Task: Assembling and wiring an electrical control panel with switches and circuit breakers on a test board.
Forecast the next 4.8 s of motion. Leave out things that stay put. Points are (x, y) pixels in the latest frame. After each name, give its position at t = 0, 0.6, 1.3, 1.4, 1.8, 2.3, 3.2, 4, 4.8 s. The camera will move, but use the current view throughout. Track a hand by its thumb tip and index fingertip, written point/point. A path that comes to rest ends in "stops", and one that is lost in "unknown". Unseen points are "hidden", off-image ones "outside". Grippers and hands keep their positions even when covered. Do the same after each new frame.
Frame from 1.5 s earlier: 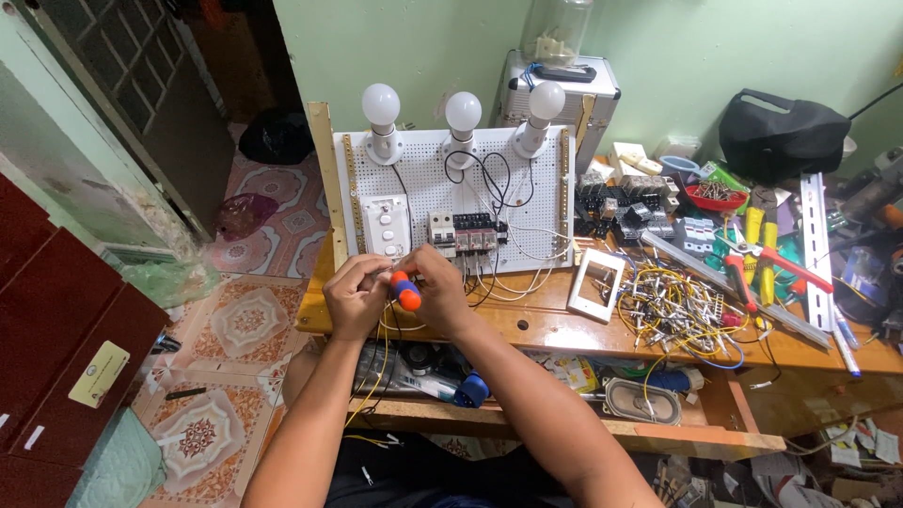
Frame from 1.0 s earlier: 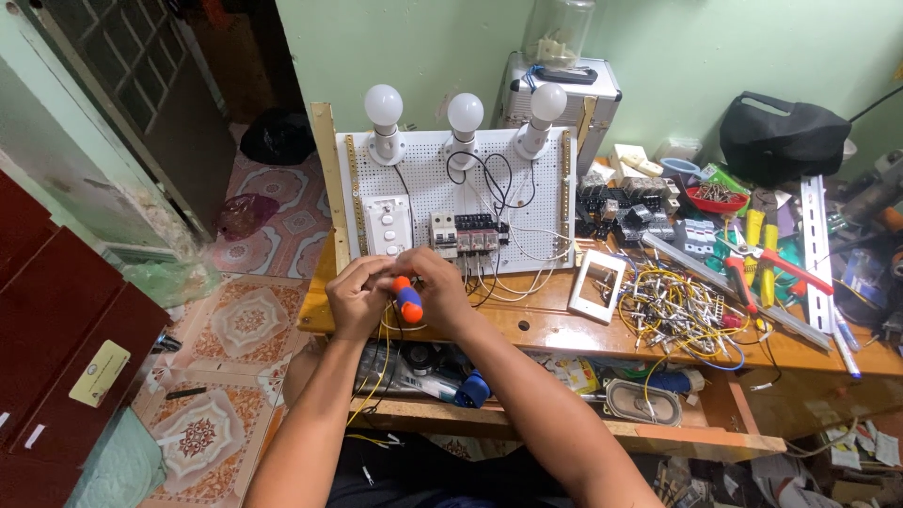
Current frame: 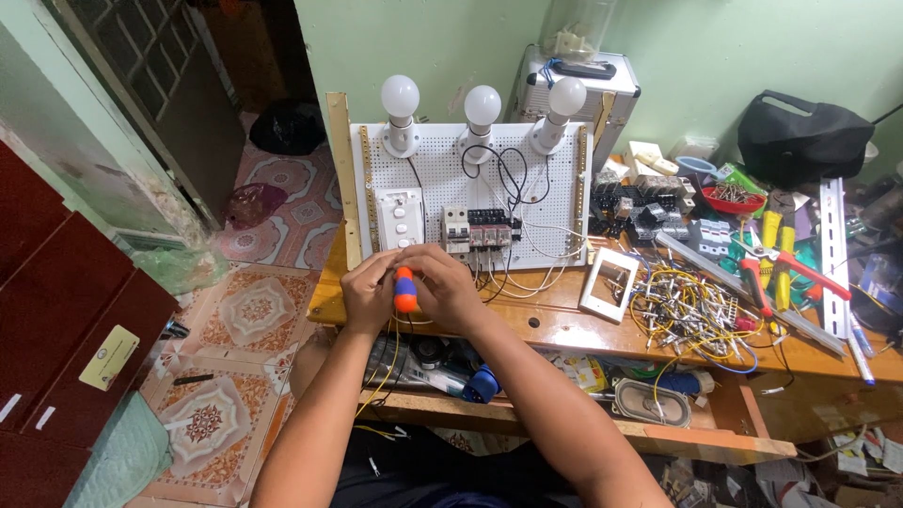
orange and blue screwdriver: (405, 288) (410, 284) (418, 292) (418, 296) (418, 296) (413, 306) (411, 307) stops
left hand: (404, 263)/(409, 258) (402, 257)/(409, 257) (408, 260)/(412, 257) (406, 260)/(411, 257) (402, 271)/(374, 197) (395, 271)/(395, 191) stops
right hand: (405, 269)/(398, 269) (407, 268)/(403, 269) (402, 299)/(399, 276) (411, 301)/(399, 282) (419, 313)/(407, 296) (413, 330)/(402, 314) (414, 336)/(399, 320) (400, 325)/(391, 310) (403, 338)/(393, 321)

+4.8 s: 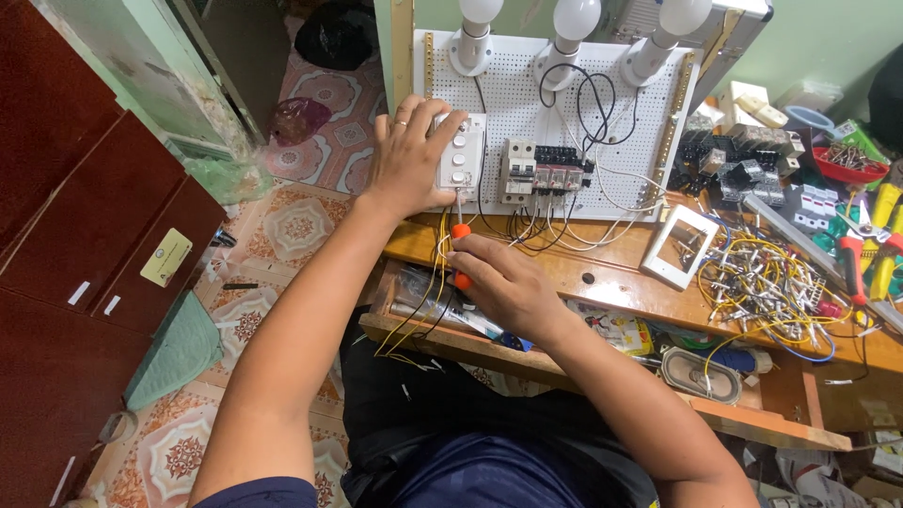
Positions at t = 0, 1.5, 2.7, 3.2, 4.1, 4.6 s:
orange and blue screwdriver: (461, 250) (485, 232) (465, 204) stops
left hand: (449, 194)/(464, 116) (455, 197)/(463, 116) (443, 188)/(462, 115) (445, 176)/(464, 114) stops
right hand: (456, 278)/(447, 259) (473, 252)/(471, 236) (456, 225)/(449, 203) (467, 219)/(453, 199) (473, 219)/(460, 208) (461, 219)/(457, 204)

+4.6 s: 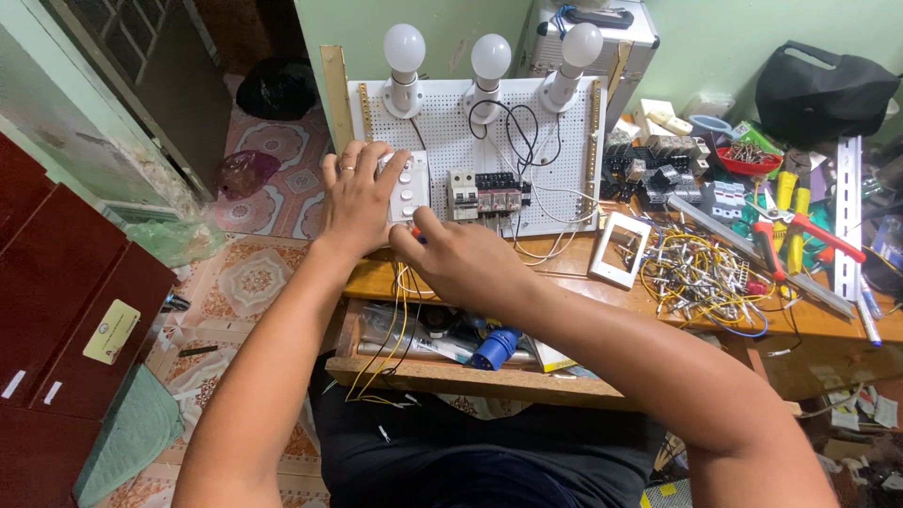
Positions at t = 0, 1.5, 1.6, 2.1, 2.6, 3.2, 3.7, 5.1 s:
orange and blue screwdriver: (419, 234) (416, 238) (424, 239) (420, 239) (418, 243) hidden hidden (502, 257)
left hand: (398, 215)/(404, 155) (399, 214)/(405, 155) (399, 216)/(405, 155) (398, 218)/(404, 156) (401, 222)/(405, 155) (400, 220)/(405, 154) (409, 228)/(406, 156) (416, 239)/(403, 157)
right hand: (412, 252)/(407, 238) (421, 253)/(404, 238) (418, 257)/(405, 236) (421, 255)/(403, 240) (420, 258)/(401, 241) (419, 255)/(411, 239) (426, 253)/(427, 240) (487, 258)/(498, 252)

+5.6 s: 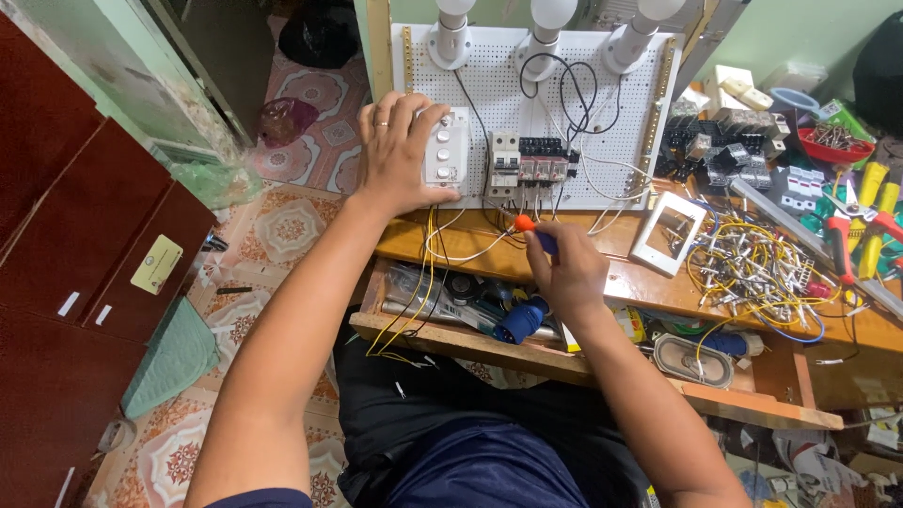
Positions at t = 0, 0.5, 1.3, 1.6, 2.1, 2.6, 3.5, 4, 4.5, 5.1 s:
orange and blue screwdriver: (540, 237) (547, 238) (545, 245) (546, 242) (523, 154) (516, 153) (510, 153) (481, 143) (464, 128) (440, 140)
left hand: (460, 198)/(442, 110) (452, 196)/(429, 106) stops
right hand: (527, 236)/(540, 231) (535, 233)/(547, 229) (532, 237)/(543, 233) (532, 239)/(541, 233) (512, 155)/(524, 148) (504, 150)/(517, 141) (499, 149)/(511, 143) (480, 147)/(479, 134) (423, 128)/(435, 115) (448, 130)/(440, 124)

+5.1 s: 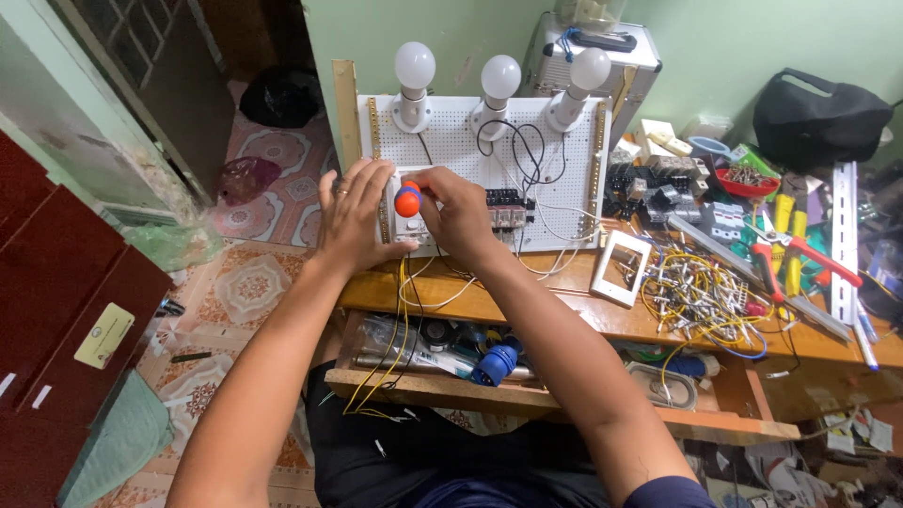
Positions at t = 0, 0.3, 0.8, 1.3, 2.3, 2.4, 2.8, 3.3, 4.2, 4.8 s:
orange and blue screwdriver: (408, 199) (416, 192) (420, 195) (414, 209) (430, 190) (425, 200) (425, 194) (408, 196) (408, 185) (414, 177)
left hand: (423, 249)/(391, 169) (426, 253)/(388, 167) (430, 208)/(411, 180) (451, 216)/(433, 175) (454, 208)/(436, 172) (458, 204)/(438, 175) (470, 219)/(439, 177) (442, 212)/(416, 179) (430, 184)/(410, 162) (425, 174)/(418, 166)

